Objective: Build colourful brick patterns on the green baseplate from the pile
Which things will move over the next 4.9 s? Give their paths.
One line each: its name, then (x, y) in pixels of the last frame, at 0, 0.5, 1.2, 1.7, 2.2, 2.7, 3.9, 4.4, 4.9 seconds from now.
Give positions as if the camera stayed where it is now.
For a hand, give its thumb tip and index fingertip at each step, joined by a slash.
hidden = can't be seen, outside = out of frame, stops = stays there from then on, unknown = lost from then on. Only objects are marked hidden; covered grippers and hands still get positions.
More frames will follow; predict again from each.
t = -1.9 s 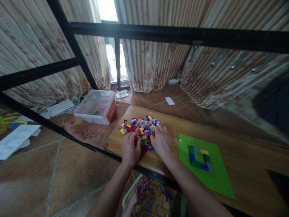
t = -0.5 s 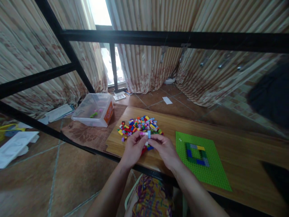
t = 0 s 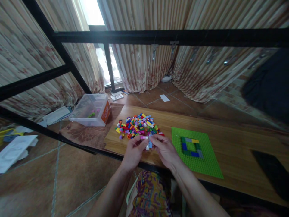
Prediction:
pink, white and light blue brick cluster: (148, 141) (149, 142) (152, 134) hidden hidden hidden hidden hidden hidden
blue, white and yellow brick cluster: hidden hidden hidden hidden (144, 124) (139, 129) (143, 133) (147, 132) (147, 129)
left hand: (150, 140)/(151, 140) (151, 142)/(150, 142) (144, 138)/(145, 141) (139, 127)/(141, 125) (143, 126)/(143, 124) (139, 128)/(141, 124) (144, 133)/(146, 130) (146, 131)/(147, 129) (145, 126)/(147, 131)
right hand: (150, 137)/(149, 140) (150, 138)/(149, 141) (150, 133)/(149, 136) (148, 123)/(147, 123) (145, 126)/(144, 123) (143, 129)/(141, 128) (153, 128)/(148, 130) (149, 126)/(146, 132) (150, 125)/(147, 132)

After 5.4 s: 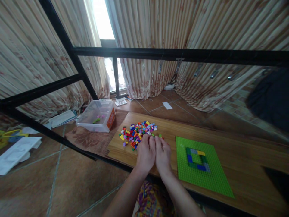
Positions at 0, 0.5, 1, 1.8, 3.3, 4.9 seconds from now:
yellow rectangular brick: (167, 160) (167, 160) (167, 160) (167, 160) (166, 157) (217, 157)
blue, white and yellow brick cluster: (153, 140) (153, 142) (148, 134) (150, 129) hidden hidden
left hand: (153, 137)/(154, 144) (146, 135)/(152, 138) (143, 132)/(147, 136) (148, 129)/(146, 133) (114, 138)/(112, 133) (127, 126)/(125, 124)
right hand: (157, 137)/(151, 143) (157, 136)/(151, 140) (151, 136)/(148, 139) (152, 132)/(151, 132) (166, 159)/(164, 158) (216, 160)/(210, 155)

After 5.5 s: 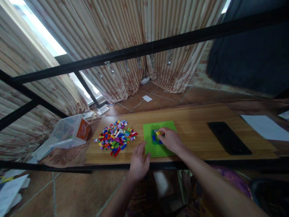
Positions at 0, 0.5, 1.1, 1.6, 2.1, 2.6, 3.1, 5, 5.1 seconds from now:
left hand: (148, 154)/(147, 143) (153, 147)/(151, 135) (156, 147)/(155, 136) (159, 147)/(156, 137) (159, 148)/(156, 137) (159, 147)/(157, 137) (159, 147)/(156, 138) (127, 133)/(130, 126) (127, 132)/(131, 129)
right hand: (159, 135)/(158, 133) (157, 136)/(158, 136) (164, 129)/(162, 130) (161, 135)/(156, 135) (161, 137)/(156, 137) (165, 134)/(158, 130) (161, 134)/(161, 137) (164, 129)/(162, 132) (164, 129)/(162, 132)

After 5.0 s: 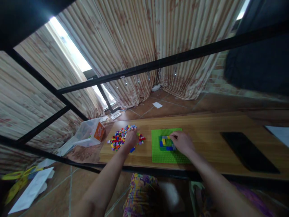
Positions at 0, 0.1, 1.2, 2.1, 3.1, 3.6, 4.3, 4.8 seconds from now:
small purple and orange brick piece: hidden hidden hidden hidden (156, 146) (152, 150) (147, 156) hidden
left hand: (136, 136)/(139, 131) (136, 136)/(140, 133) (157, 144)/(158, 141) (159, 146)/(160, 144) (150, 148)/(151, 147) (151, 148)/(153, 146) (149, 147)/(151, 150) (148, 147)/(150, 146)
right hand: (171, 136)/(170, 139) (171, 135)/(170, 138) (158, 140)/(158, 142) (157, 140)/(158, 145) (156, 142)/(152, 143) (148, 155)/(143, 149) (155, 148)/(152, 145) (158, 146)/(156, 144)

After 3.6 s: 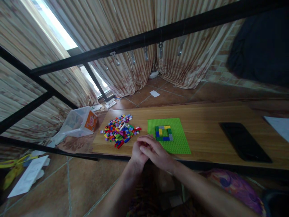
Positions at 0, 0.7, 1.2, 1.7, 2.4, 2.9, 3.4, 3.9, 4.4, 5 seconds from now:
small lime green brick: hidden (150, 138) (155, 135) (166, 127) (165, 130) stops
small purple and orange brick piece: (147, 141) (141, 147) hidden hidden hidden hidden hidden hidden hidden hidden
left hand: (146, 139)/(148, 137) (145, 137)/(146, 140) (143, 138)/(145, 137) (138, 134)/(141, 131) (146, 142)/(149, 138) (148, 143)/(151, 142) stops
right hand: (142, 147)/(137, 140) (151, 139)/(148, 136) (154, 137)/(152, 134) (167, 129)/(165, 126) (166, 131)/(163, 130) (165, 132)/(163, 132) (166, 133)/(163, 131) (166, 133)/(164, 131) (166, 133)/(163, 131) (166, 133)/(164, 129)

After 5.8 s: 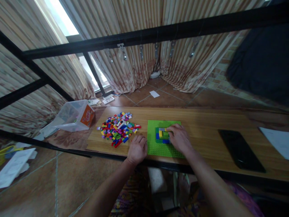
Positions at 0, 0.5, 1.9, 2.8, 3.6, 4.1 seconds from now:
small lime green brick: (166, 130) (165, 132) (163, 133) (138, 149) (131, 144) (131, 144)
left hand: (146, 143)/(149, 143) (146, 143)/(149, 143) (146, 143)/(148, 143) (125, 152)/(127, 150) (125, 148)/(128, 145) (103, 129)/(105, 125)
right hand: (169, 132)/(166, 132) (166, 134)/(164, 133) (162, 135)/(163, 133) (144, 149)/(141, 146) (137, 157)/(134, 154) (138, 156)/(133, 147)

